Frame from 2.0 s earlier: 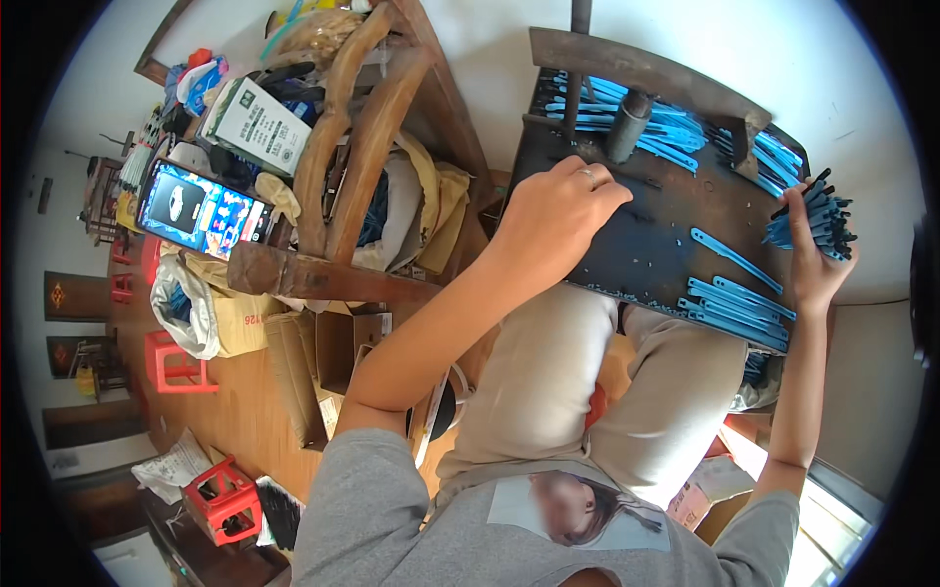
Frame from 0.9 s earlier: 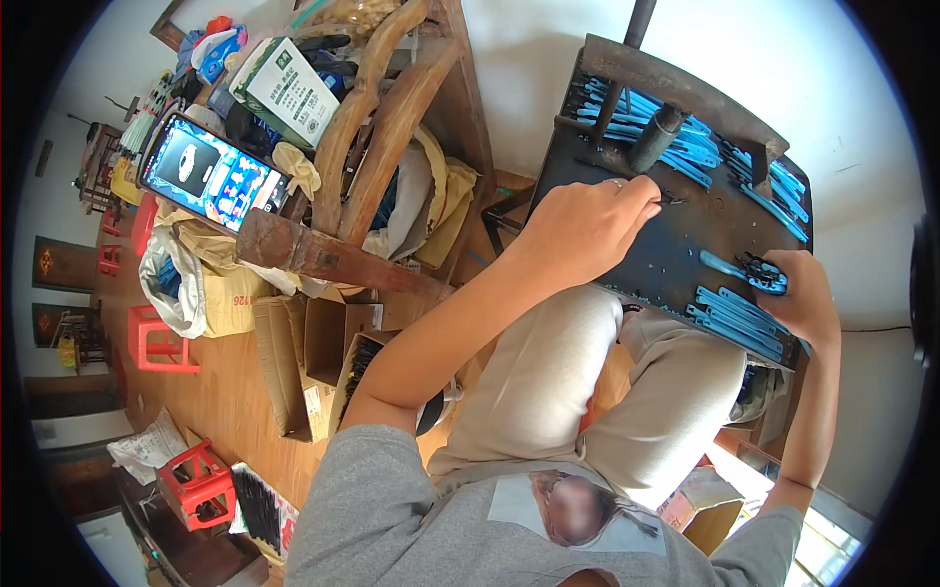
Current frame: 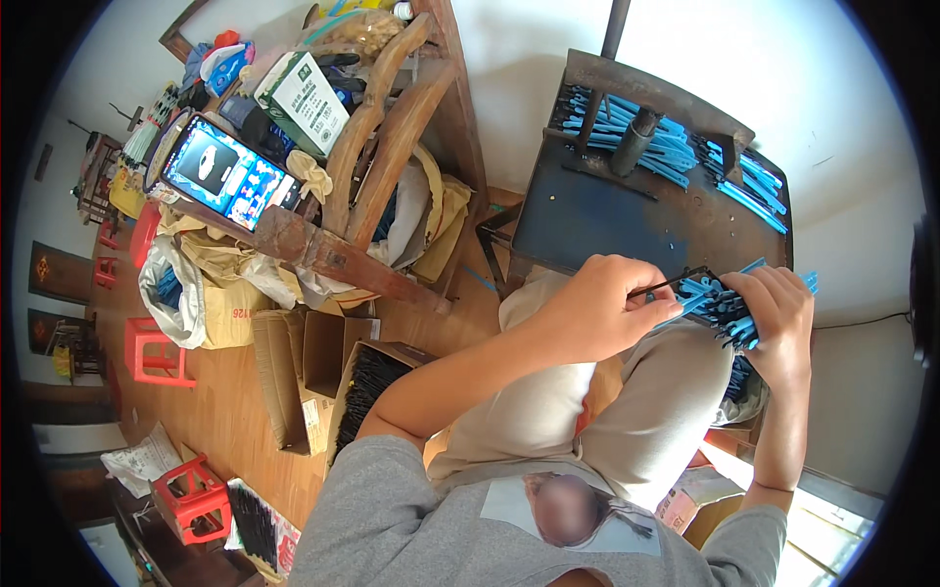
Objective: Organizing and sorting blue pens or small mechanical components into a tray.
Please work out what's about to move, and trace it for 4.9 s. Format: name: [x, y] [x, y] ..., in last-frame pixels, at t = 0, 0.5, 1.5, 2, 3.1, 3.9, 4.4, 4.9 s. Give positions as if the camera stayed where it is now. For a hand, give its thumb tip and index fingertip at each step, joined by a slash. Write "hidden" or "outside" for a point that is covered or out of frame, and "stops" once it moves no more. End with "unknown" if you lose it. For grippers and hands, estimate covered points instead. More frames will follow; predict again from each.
bundle of blue and black plastic strips: [742, 305] [759, 314] [727, 349] [734, 324] [693, 347] stops
thin black plastic stick: [664, 283] [648, 286] [654, 312] [623, 268] [233, 226] [232, 205] [211, 218] [168, 229]
blue plastic strip with holes: [715, 289] [709, 293] [730, 323] [700, 251] [709, 306] stops
left hand: [674, 311]/[662, 306] [661, 321]/[654, 321] [674, 349]/[675, 348] [648, 297]/[652, 303] [236, 237]/[238, 196] [241, 216]/[242, 186] [224, 227]/[228, 197] [182, 227]/[182, 185]
right hand: [728, 318]/[735, 280] [735, 313]/[747, 282] [736, 317]/[743, 277] [773, 284]/[774, 266] [731, 305]/[721, 289] [721, 299]/[716, 288] [724, 300]/[717, 290] [723, 300]/[721, 294]

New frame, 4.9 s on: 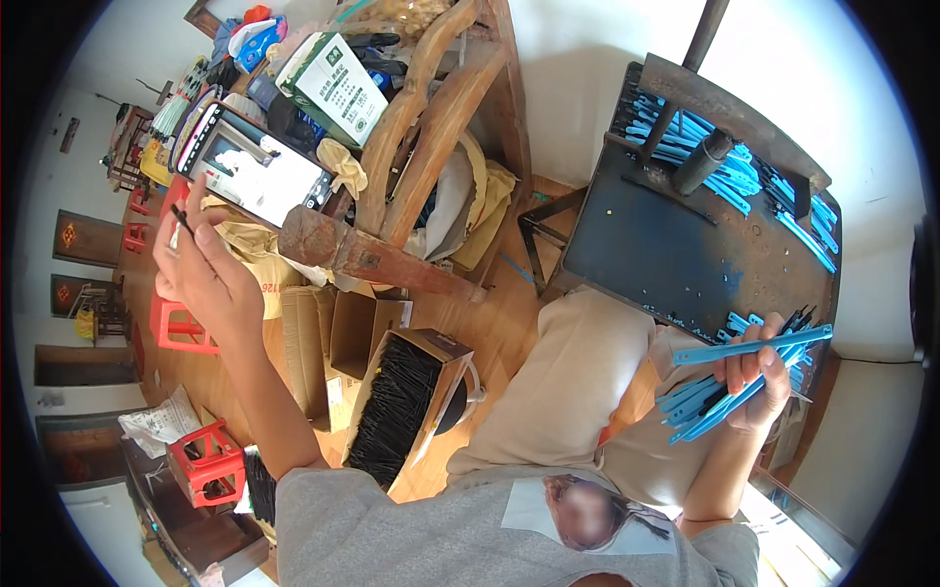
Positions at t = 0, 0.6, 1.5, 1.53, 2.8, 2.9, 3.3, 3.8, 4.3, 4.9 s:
bundle of blue and black plastic strips: [731, 383] [733, 384] [821, 400] [824, 402] [796, 287] [793, 284] [795, 278] [791, 287] [831, 305] [827, 320]
thin black plastic stick: [186, 226] [224, 224] [718, 228] [719, 227] [762, 198] [760, 198] [763, 197] [756, 219] hidden hidden
blue plastic strip with holes: [752, 346] [755, 350] [838, 392] [838, 391] [775, 233] [772, 232] [772, 228] [767, 238] hidden hidden
thin black plastic stick: [670, 200] [670, 200] [670, 200] [670, 200] [670, 200] [670, 200] [670, 200] [670, 200] [670, 200] [704, 214]
left hand: [200, 224]/[201, 178] [236, 227]/[248, 191] [708, 243]/[711, 240] [712, 241]/[713, 238] [755, 218]/[748, 210] [754, 218]/[747, 210] [754, 218]/[747, 210] [767, 251]/[768, 244] [696, 220]/[722, 194] [670, 217]/[687, 206]
right hand: [768, 348]/[767, 339] [778, 352]/[770, 341] [848, 402]/[846, 370] [844, 403]/[843, 371] [783, 290]/[790, 240] [783, 288]/[788, 240] [783, 287]/[788, 239] [775, 289]/[781, 242] [805, 278]/[819, 272] [799, 324]/[814, 301]

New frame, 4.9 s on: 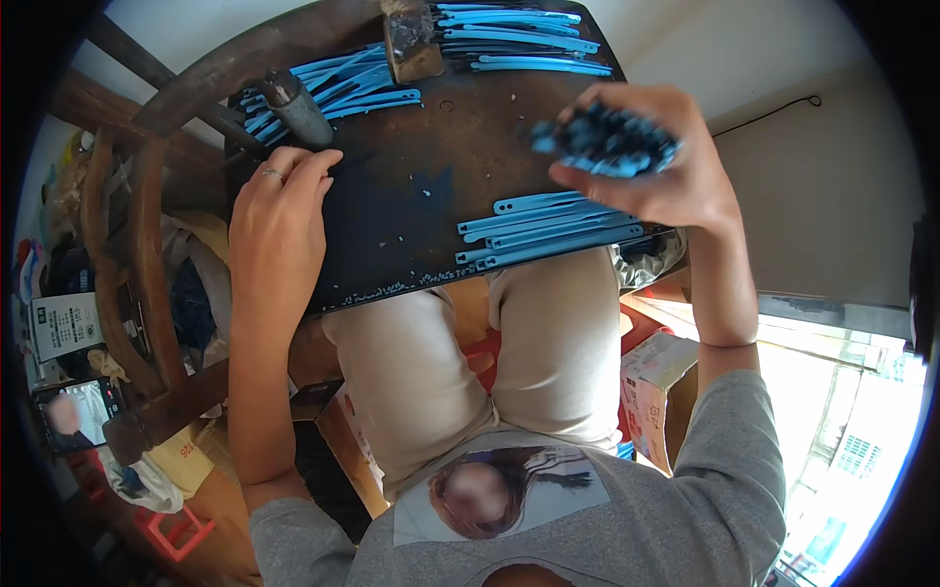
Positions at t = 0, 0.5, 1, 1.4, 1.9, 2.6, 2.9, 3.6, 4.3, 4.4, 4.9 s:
bundle of blue and black plastic strips: [609, 141] [518, 198] [521, 174] [510, 192] [507, 186] [501, 187] [511, 183] [544, 168] [555, 169] [573, 168] [589, 153]
thin black plastic stick: [314, 168] [356, 155] [346, 135] [343, 144] [329, 136] [328, 131] [326, 132] [410, 157] [370, 143] [353, 141] [341, 137]
blue plastic strip with holes: [551, 200] hidden hidden hidden hidden hidden hidden [505, 159] [487, 174] [490, 175] [517, 164]
left hand: [328, 183]/[338, 156] [344, 169]/[350, 150] [340, 165]/[336, 147] [349, 165]/[338, 150] [341, 166]/[330, 144] [337, 163]/[333, 141] [339, 162]/[334, 142] [434, 184]/[429, 163] [404, 180]/[395, 158] [390, 178]/[381, 156] [387, 163]/[368, 143]
right hand: [568, 173]/[568, 132] [532, 226]/[518, 178] [535, 212]/[520, 154] [528, 214]/[528, 185] [528, 210]/[512, 172] [523, 209]/[527, 175] [534, 200]/[536, 167] [516, 181]/[529, 163] [525, 178]/[512, 151] [537, 184]/[514, 148] [521, 196]/[532, 170]

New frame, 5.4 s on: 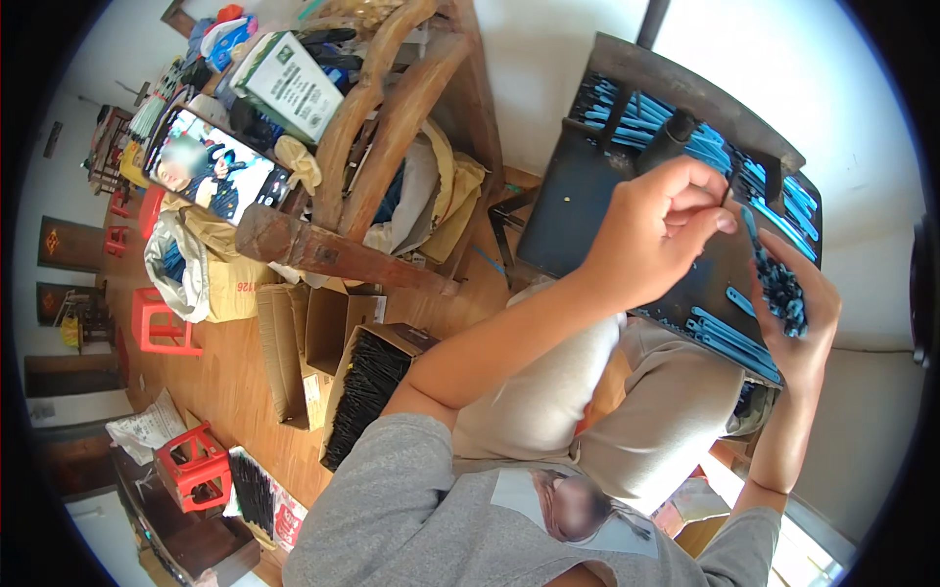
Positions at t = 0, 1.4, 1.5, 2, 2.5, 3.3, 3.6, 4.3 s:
bundle of blue and black plastic strips: [780, 291] [767, 276] [766, 276] [766, 271] [783, 281] [761, 247] [776, 235] [782, 237]
thin black plastic stick: [731, 183] [723, 196] [723, 198] [721, 202] [745, 230] hidden hidden hidden
blue plastic strip with holes: [750, 230] [746, 204] [746, 203] [745, 199] [755, 244] hidden hidden hidden
left hand: [722, 218]/[718, 198] [718, 207]/[739, 196] [717, 204]/[739, 195] [716, 203]/[736, 193] [747, 265]/[744, 257] [671, 255]/[689, 236] [677, 260]/[689, 241] [673, 256]/[685, 248]
right hand: [764, 280]/[768, 233] [746, 261]/[765, 214] [747, 259]/[766, 211] [746, 267]/[763, 215] [750, 279]/[765, 238] [773, 272]/[768, 229] [742, 243]/[768, 187] [733, 233]/[770, 172]

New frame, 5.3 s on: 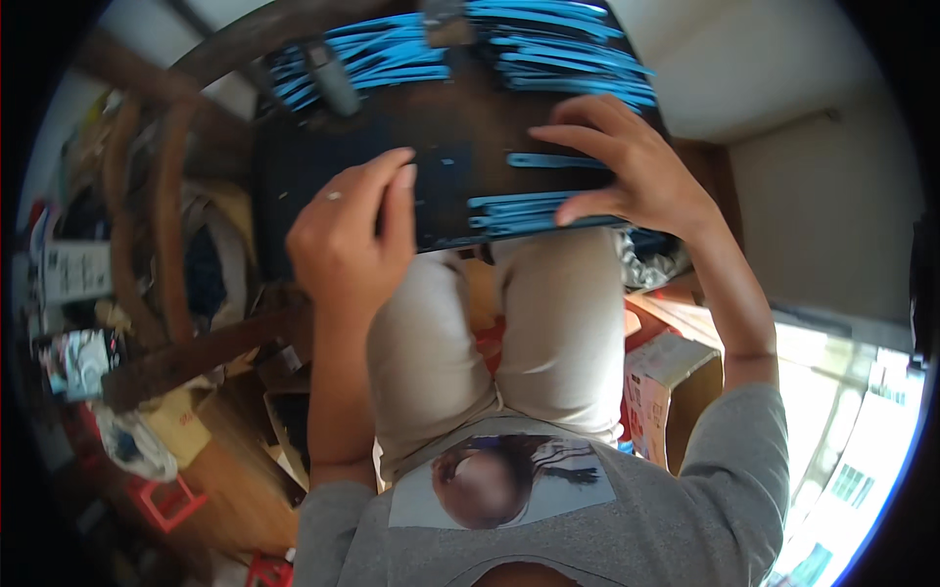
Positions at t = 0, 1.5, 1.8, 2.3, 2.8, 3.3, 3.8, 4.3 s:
left hand: [401, 168]/[402, 154] [319, 465]/[291, 479] [314, 445]/[283, 455] [314, 453]/[289, 467] [316, 448]/[287, 461] [320, 453]/[293, 466] [320, 466]/[298, 486] [335, 448]/[314, 469]
right hand: [568, 228]/[547, 133] outside unknown

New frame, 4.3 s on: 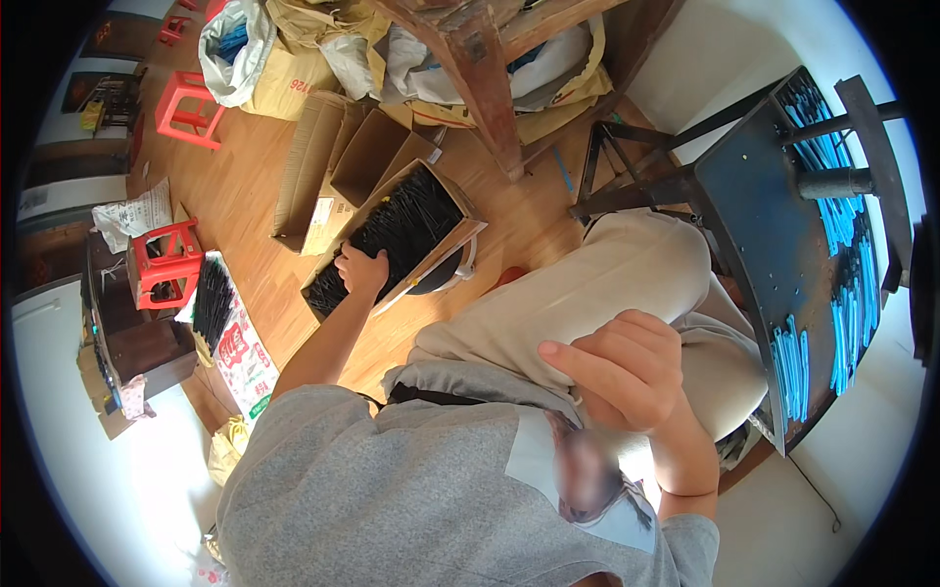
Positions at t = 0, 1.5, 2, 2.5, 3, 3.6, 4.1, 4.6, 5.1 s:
bunch of black plastic sticks: hidden [381, 228] [377, 229] [355, 245] [352, 242] [330, 250] [388, 215] [564, 346] [758, 223]
left hand: [383, 253]/[344, 243] [404, 227]/[371, 230] [396, 227]/[374, 237] [364, 228]/[351, 245] [367, 227]/[360, 239] [342, 235]/[349, 242] [394, 178]/[392, 206] [587, 392]/[583, 385] [747, 241]/[779, 202]
right hand: [577, 365]/[551, 343] [578, 363]/[553, 337] [569, 368]/[544, 339] [569, 363]/[548, 335] [548, 369]/[542, 334] [548, 361]/[540, 331] [563, 340]/[562, 304] [562, 362]/[554, 310] [810, 413]/[830, 400]

